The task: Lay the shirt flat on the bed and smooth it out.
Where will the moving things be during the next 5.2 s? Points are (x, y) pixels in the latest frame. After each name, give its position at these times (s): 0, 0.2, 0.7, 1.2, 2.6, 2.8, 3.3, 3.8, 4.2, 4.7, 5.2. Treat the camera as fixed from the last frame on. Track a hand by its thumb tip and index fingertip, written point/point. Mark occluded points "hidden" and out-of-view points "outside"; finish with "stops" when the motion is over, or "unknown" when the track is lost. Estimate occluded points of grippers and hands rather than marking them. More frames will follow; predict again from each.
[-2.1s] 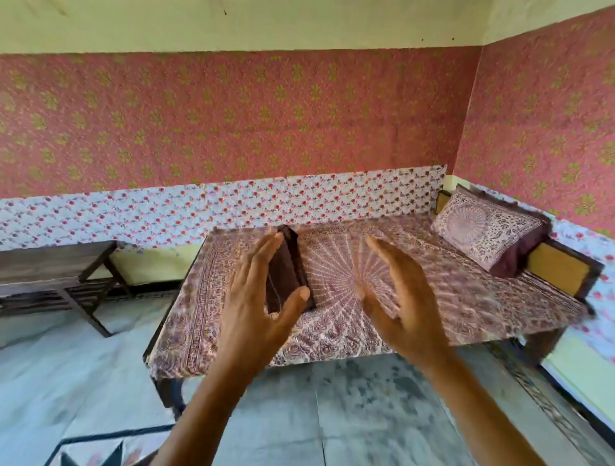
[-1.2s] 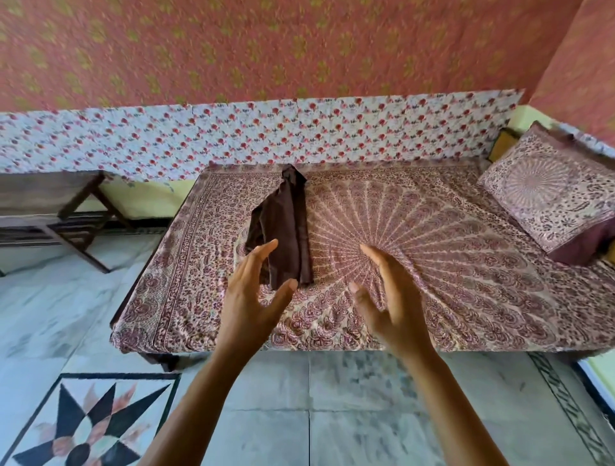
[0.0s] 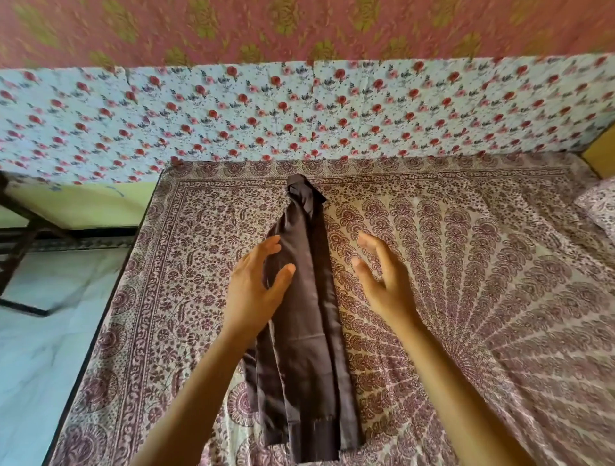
dark brown long-sleeved shirt: (302, 322) (302, 322) (298, 293) (303, 279) (327, 245) (320, 253) outside hidden outside (424, 346) (388, 320)
left hand: (293, 264)/(279, 238) (297, 234)/(289, 217) (303, 208)/(295, 211) (304, 211)/(310, 198) (326, 88)/(352, 84) (265, 28)/(289, 24) outside unknown
right hand: (354, 256)/(357, 234) (346, 230)/(348, 215) (329, 228)/(329, 220) (328, 205)/(325, 204) (376, 179)/(373, 177) (423, 169)/(416, 165) outside unknown

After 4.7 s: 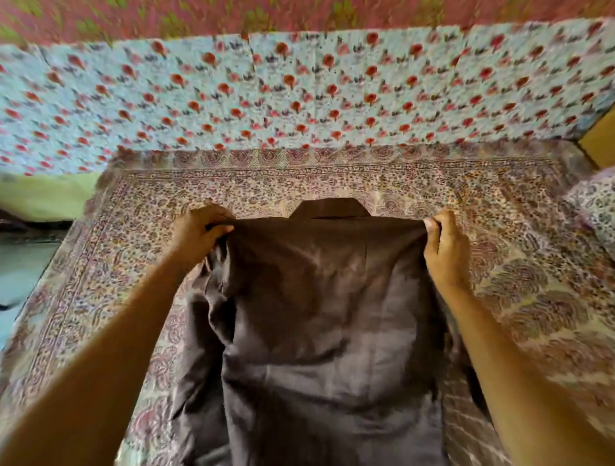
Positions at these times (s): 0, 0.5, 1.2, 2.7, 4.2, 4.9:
dark brown long-sleeved shirt: (332, 370) (327, 313) (322, 318) (335, 337) (320, 351) (349, 370)
left hand: (230, 229)/(232, 221) (269, 212)/(257, 218) (265, 211)/(252, 217) (210, 358)/(190, 347) (251, 460)/(243, 447) outside/(279, 456)
right hand: (434, 215)/(434, 225) (386, 218)/(389, 223) (373, 209)/(380, 209) (293, 339)/(299, 319) outside/(307, 442) (302, 447)/(313, 442)

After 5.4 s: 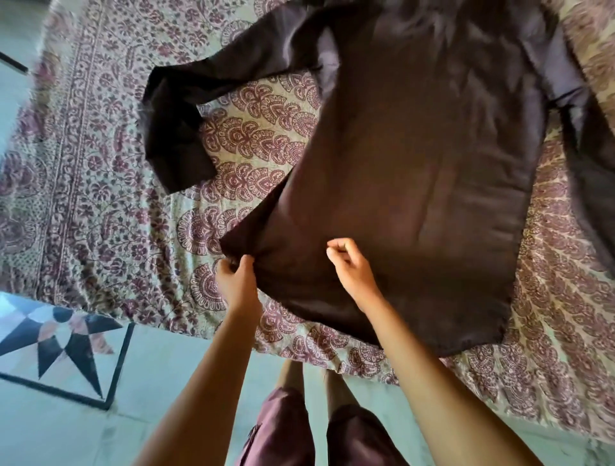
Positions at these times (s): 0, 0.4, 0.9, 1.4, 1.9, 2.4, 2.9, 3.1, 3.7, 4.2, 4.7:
dark brown long-sleeved shirt: (418, 168) (414, 166) (398, 163) (384, 150) (384, 157) (384, 165) (383, 166) (378, 166) (378, 172) (377, 170) (383, 155)
left hand: (251, 261)/(245, 264) (234, 240)/(221, 223) (222, 240)/(214, 240) (224, 270)/(230, 251) (260, 274)/(260, 265) (302, 293)/(303, 285) (328, 306)/(334, 300) (333, 339)/(335, 334) (332, 334)/(330, 342) (330, 338)/(330, 342) (267, 256)/(267, 223)
right hand: (328, 251)/(327, 249) (323, 259)/(321, 253) (333, 269)/(332, 261) (480, 324)/(512, 343) (446, 324)/(464, 322) (379, 305)/(380, 311) (362, 322)/(367, 312) (362, 353)/(366, 335) (355, 339)/(360, 333) (354, 340)/(348, 338) (417, 293)/(426, 268)

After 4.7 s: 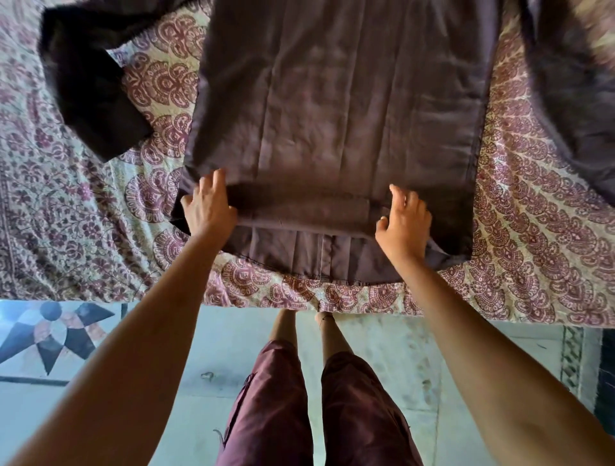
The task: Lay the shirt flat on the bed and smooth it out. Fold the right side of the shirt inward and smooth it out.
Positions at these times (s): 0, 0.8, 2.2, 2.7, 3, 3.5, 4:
dark brown long-sleeved shirt: (341, 86) (338, 96) (369, 100) (369, 100) (369, 100) (369, 100) (369, 88)
left hand: (229, 210)/(222, 176) (176, 230)/(164, 218) (291, 173)/(288, 143) (224, 111)/(207, 83) (263, 81)/(269, 59) (244, 5)/outside outside
right hand: (386, 222)/(393, 195) (444, 246)/(469, 242) (329, 192)/(351, 166) (320, 158)/(344, 134) (302, 105)/(322, 79) (303, 112)/(323, 82) outside

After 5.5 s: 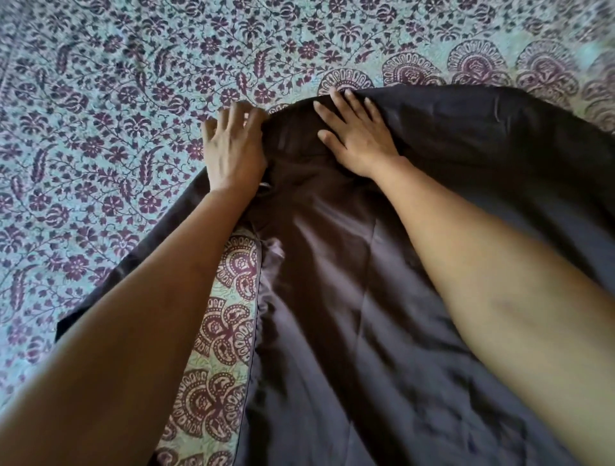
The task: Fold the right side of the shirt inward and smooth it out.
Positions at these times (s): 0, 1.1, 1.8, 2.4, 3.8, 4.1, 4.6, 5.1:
dark brown long-sleeved shirt: (428, 307) (428, 297) (437, 303) (448, 309) (421, 307) (421, 307) (421, 307) (412, 288)
left hand: (257, 131)/(260, 114) (329, 135)/(327, 99) (425, 93)/(417, 79) (439, 88)/(451, 74) (433, 235)/(455, 214) (429, 196)/(444, 168) (428, 256)/(444, 227) (333, 85)/(307, 91)
right hand: (323, 130)/(319, 101) (378, 129)/(379, 97) (580, 98)/(571, 140) (544, 103)/(551, 94) (460, 122)/(456, 94) (454, 121)/(447, 93) (445, 125)/(448, 92) (407, 129)/(425, 94)

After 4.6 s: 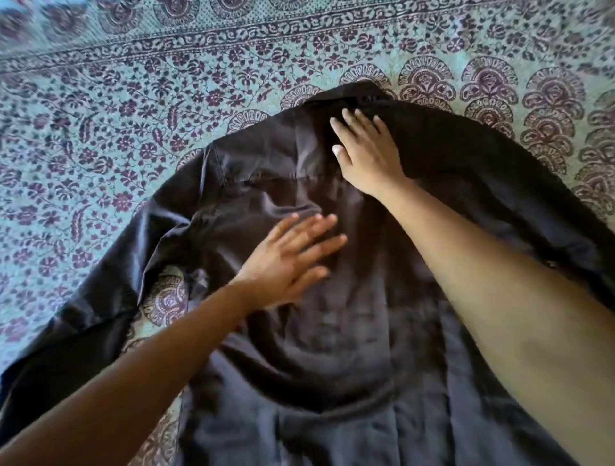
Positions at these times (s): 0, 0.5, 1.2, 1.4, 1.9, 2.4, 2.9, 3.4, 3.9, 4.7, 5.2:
dark brown long-sleeved shirt: (365, 322) (349, 294) (353, 300) (353, 300) (360, 297) (379, 304) stops
left hand: (327, 266)/(342, 237) (237, 125)/(218, 133) (163, 174)/(139, 155) (245, 189)/(240, 163) (164, 163)/(163, 166) (195, 159)/(200, 150) (247, 307)/(265, 269) (238, 352)/(260, 315) outside (226, 311)/(222, 273) outside/(268, 415)
right hand: (338, 145)/(336, 116) (308, 152)/(321, 119) (309, 142)/(312, 114) (287, 181)/(289, 153) (255, 193)/(256, 162) (258, 170)/(255, 151) (250, 176)/(243, 154) (241, 193)/(234, 165) (241, 222)/(241, 191) (253, 319)/(252, 277) (254, 304)/(253, 265)

